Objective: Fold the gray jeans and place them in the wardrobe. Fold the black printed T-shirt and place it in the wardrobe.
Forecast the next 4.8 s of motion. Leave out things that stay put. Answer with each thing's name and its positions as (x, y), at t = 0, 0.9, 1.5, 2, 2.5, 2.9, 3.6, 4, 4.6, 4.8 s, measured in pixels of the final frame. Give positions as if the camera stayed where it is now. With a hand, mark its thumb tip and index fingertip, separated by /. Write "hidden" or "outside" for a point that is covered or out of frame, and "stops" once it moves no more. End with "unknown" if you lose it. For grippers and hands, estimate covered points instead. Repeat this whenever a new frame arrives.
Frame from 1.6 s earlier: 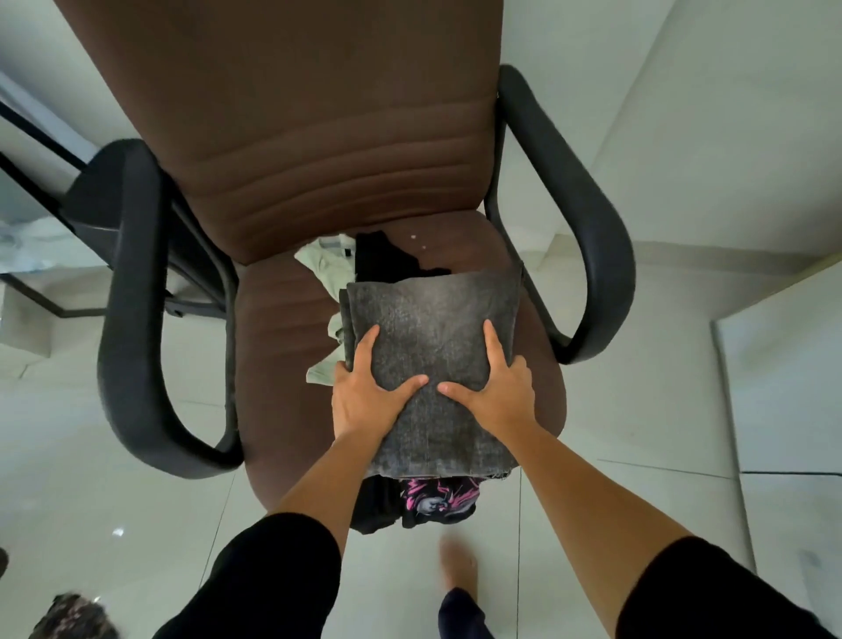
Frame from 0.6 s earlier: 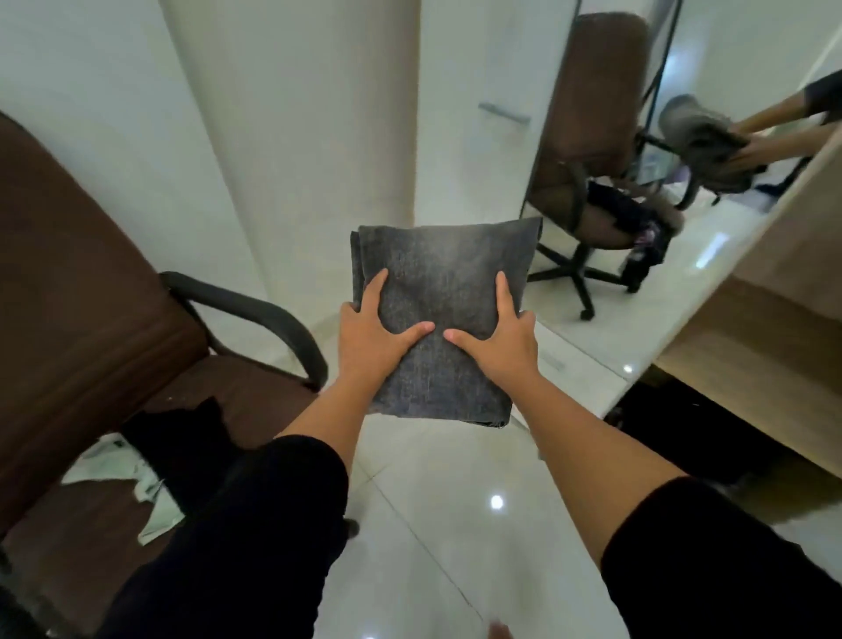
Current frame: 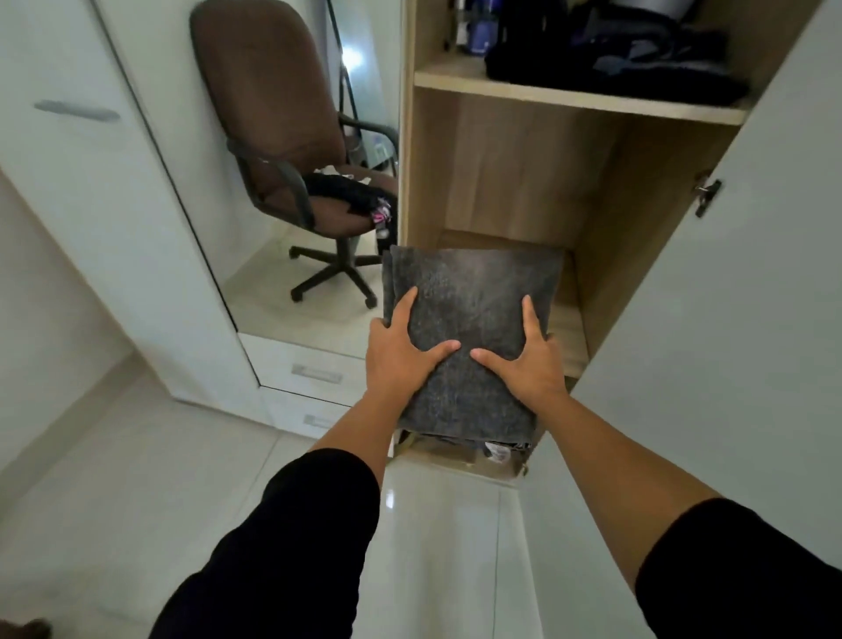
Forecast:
folded gray jeans: (468, 343) (501, 295) (507, 267) (506, 261) (510, 252) (510, 252) (510, 252) (510, 252) hidden hidden
left hand: (460, 335)/(410, 283) (496, 295)/(470, 261) (505, 260)/(483, 235) (496, 247)/(483, 235) (469, 269)/(465, 259) (457, 288)/(452, 274) (372, 156)/(364, 153) outside unknown
right hand: (471, 345)/(531, 294) (505, 298)/(546, 270) (511, 260)/(539, 248) (516, 261)/(542, 248) (530, 291)/(550, 283) (527, 308)/(545, 300) (492, 176)/(511, 174) (195, 199)/(229, 179) unknown

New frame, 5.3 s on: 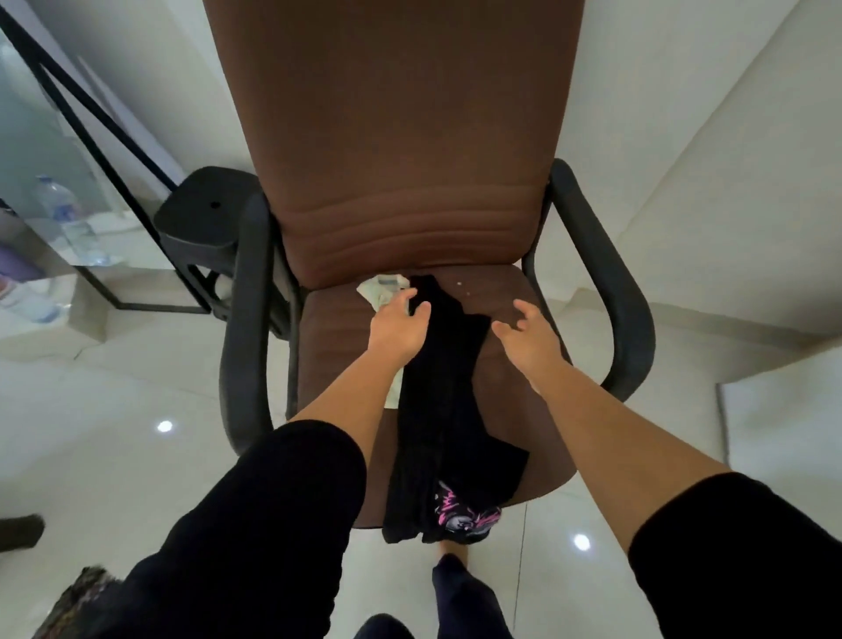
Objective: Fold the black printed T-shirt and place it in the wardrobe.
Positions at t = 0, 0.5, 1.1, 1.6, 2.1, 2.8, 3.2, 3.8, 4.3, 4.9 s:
black printed T-shirt: (445, 415) (449, 411) (442, 391) (445, 372) hidden hidden hidden hidden hidden hidden
left hand: (424, 297)/(414, 286) (457, 322)/(463, 299) (440, 280)/(441, 280) (403, 154)/(412, 153) unknown
right hand: (495, 318)/(515, 299) (475, 331)/(485, 310) (478, 298)/(476, 296) (524, 178)/(521, 165) outside unknown

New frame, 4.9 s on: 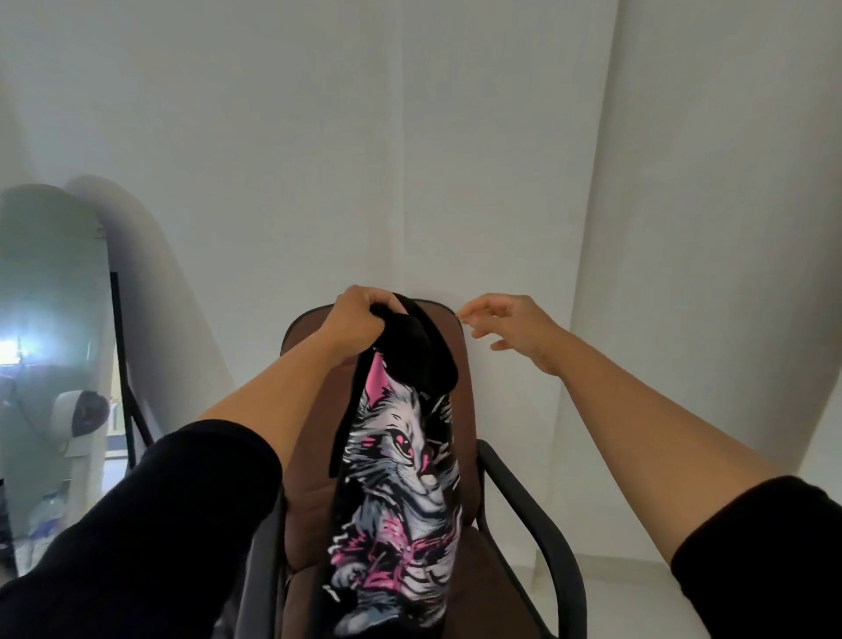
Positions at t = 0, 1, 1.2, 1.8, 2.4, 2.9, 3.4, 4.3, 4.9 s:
black printed T-shirt: (401, 474) (391, 483) (387, 480) (409, 482) (403, 483) (407, 481) (424, 467) (478, 447) (492, 445)
left hand: (369, 328)/(404, 322) (372, 316)/(392, 294) (375, 312)/(396, 289) (360, 335)/(387, 317) (391, 335)/(404, 317) (416, 322)/(399, 304) (412, 360)/(414, 329) (388, 402)/(460, 349) (402, 379)/(390, 373)
right hand: (466, 323)/(458, 320) (420, 335)/(401, 329) (423, 322)/(401, 319) (444, 319)/(409, 332) (457, 351)/(468, 355) (421, 327)/(423, 325) (459, 304)/(456, 306) (513, 295)/(508, 296) (505, 292)/(500, 296)

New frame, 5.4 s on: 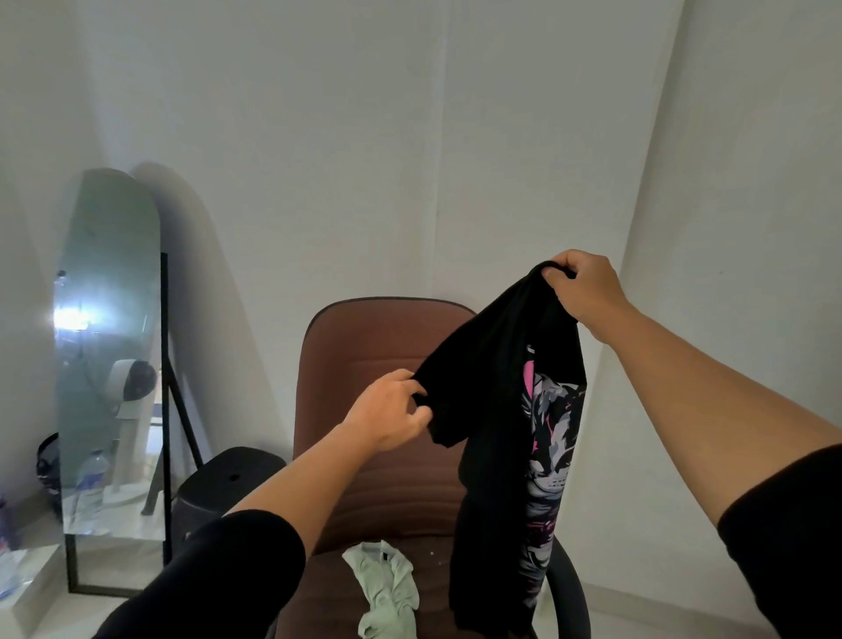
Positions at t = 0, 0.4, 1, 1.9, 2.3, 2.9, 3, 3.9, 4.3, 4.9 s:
black printed T-shirt: (510, 455) (523, 450) (460, 446) (424, 524) outside outside outside (416, 609) outside outside
left hand: (425, 407)/(426, 392) (495, 429)/(477, 422) (356, 297)/(348, 303) (346, 391)/(350, 378) (297, 409)/(294, 382) (325, 520)/(369, 550) (349, 516)/(386, 530) (380, 521)/(389, 507) outside (390, 610)/(398, 580)
right hand: (546, 267)/(540, 269) (534, 254)/(529, 256) (565, 310)/(570, 316) (518, 305)/(519, 310) (547, 357)/(554, 370) (535, 464)/(508, 479) (514, 473)/(485, 483) (462, 484)/(443, 477) outside (453, 608)/(446, 587)

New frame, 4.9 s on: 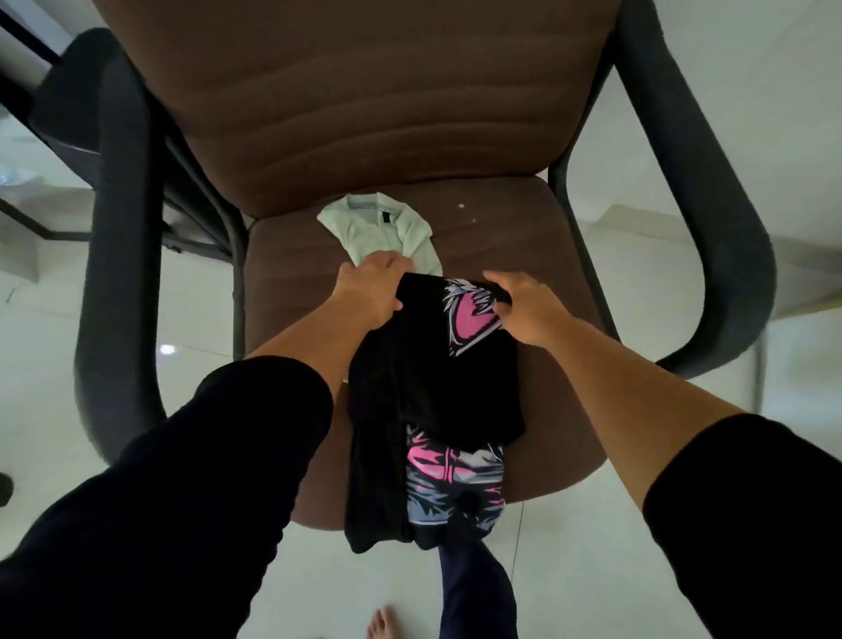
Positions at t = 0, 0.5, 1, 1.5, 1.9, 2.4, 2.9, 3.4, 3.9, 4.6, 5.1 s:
black printed T-shirt: (434, 402) (441, 386) (436, 377) (432, 426) (432, 416) (434, 416) (438, 407) (450, 408) (551, 344) hidden hidden
left hand: (399, 303)/(409, 261) (400, 282)/(406, 259) (393, 274)/(399, 246) (397, 446)/(370, 427) (396, 401)/(366, 361) (415, 390)/(388, 323) (413, 374)/(395, 319) (397, 357)/(387, 319) (439, 220)/(473, 165) unknown
right hand: (496, 301)/(486, 269) (501, 270)/(502, 268) (552, 279)/(537, 263) (477, 465)/(502, 431) (459, 407)/(525, 367) (456, 404)/(506, 341) (465, 393)/(475, 330) (483, 390)/(491, 336) (638, 326)/(691, 210) unknown

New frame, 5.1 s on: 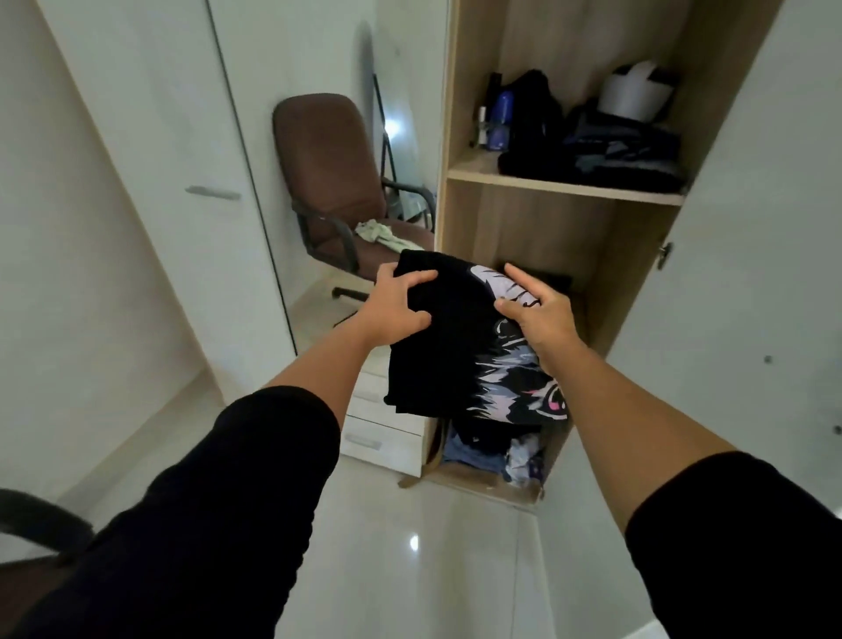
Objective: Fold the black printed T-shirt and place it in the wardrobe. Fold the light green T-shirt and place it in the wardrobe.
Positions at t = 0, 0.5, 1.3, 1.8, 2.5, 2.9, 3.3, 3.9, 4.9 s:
black printed T-shirt: (471, 340) (525, 330) (511, 349) (507, 351) (502, 326) (502, 326) (502, 326) hidden hidden
left hand: (427, 314)/(432, 270) (494, 309)/(505, 273) (491, 330)/(493, 315) (496, 336)/(485, 322) (477, 304)/(459, 293) (411, 290)/(383, 276) (151, 383)/(87, 376) outside outside
right hand: (494, 306)/(500, 269) (550, 302)/(559, 282) (529, 336)/(539, 323) (526, 344)/(537, 333) (538, 320)/(555, 313) (498, 265)/(509, 253) (293, 294)/(305, 271) outside outside

